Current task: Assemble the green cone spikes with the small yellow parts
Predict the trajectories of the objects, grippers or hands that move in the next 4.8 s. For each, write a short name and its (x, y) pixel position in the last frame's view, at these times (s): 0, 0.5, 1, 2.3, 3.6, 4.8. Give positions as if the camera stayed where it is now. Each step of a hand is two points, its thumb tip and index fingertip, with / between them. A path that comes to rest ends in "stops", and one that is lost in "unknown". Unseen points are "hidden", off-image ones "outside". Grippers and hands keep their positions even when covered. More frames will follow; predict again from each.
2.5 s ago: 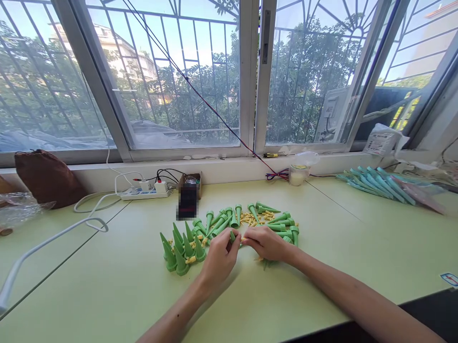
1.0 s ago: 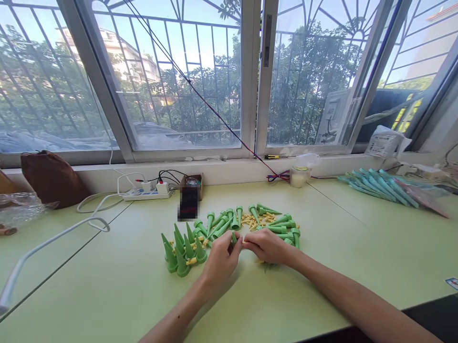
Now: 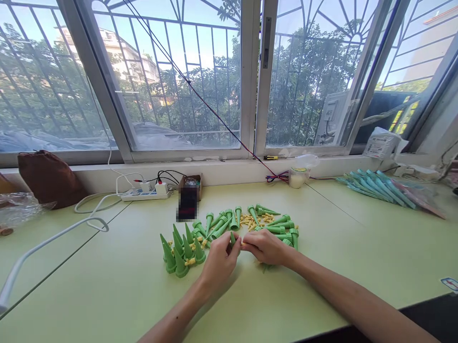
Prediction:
green cone spike: (233, 239) (232, 239) (232, 239) (229, 237) (230, 234) (222, 241)
left hand: (241, 238)/(241, 246) (241, 239)/(241, 246) (241, 239)/(240, 248) (240, 235)/(238, 241) (236, 237)/(234, 236) (243, 252)/(252, 243)
right hand: (241, 246)/(252, 253) (242, 245)/(250, 251) (242, 244)/(252, 252) (244, 240)/(243, 241) (248, 230)/(252, 241) (247, 231)/(256, 241)

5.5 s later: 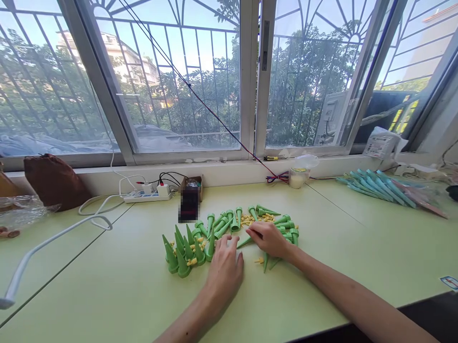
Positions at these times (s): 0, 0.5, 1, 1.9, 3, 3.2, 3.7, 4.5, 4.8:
green cone spike: (247, 241) (247, 241) (245, 240) (245, 239) (247, 241) (242, 237) (239, 235) stops
left hand: (238, 252)/(242, 241) (244, 250)/(247, 256) (250, 255)/(252, 265) (247, 247)/(247, 234) (258, 250)/(253, 246) (251, 243)/(246, 240) (247, 241)/(241, 240) (247, 240)/(242, 240) (244, 239)/(237, 238)
right hand: (248, 230)/(252, 239) (246, 244)/(247, 245) (250, 238)/(247, 244) (252, 231)/(249, 219) (258, 222)/(252, 221) (256, 225)/(250, 227) (254, 228)/(252, 232) stops

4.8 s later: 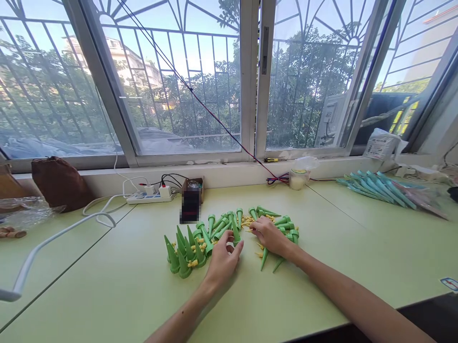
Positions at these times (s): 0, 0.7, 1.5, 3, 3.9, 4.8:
small yellow valve: (250, 229) (241, 235) (240, 234) (243, 239) stops
right hand: (253, 230)/(251, 234) (246, 237)/(241, 238) (246, 237)/(240, 238) (244, 241)/(244, 243) (244, 245)/(240, 240) (243, 243)/(241, 241)

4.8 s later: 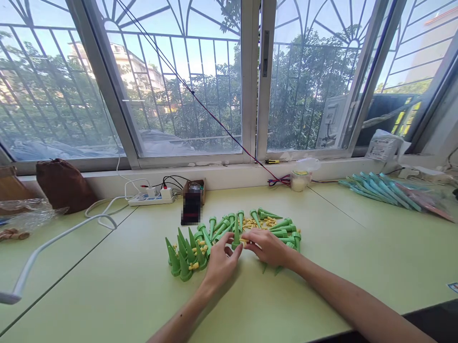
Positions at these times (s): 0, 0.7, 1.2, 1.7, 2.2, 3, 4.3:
right hand: (245, 245)/(242, 243) (244, 246)/(245, 248) (244, 247)/(246, 248) (243, 247)/(246, 249) (243, 248)/(246, 249) (243, 248)/(249, 250) (243, 248)/(253, 252)

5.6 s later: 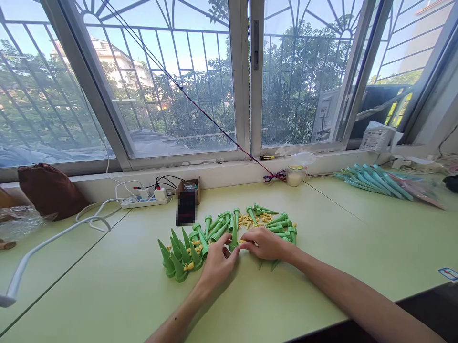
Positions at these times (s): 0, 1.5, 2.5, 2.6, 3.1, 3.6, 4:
right hand: (240, 246)/(250, 249) (242, 241)/(251, 252) (242, 241)/(237, 237) stops

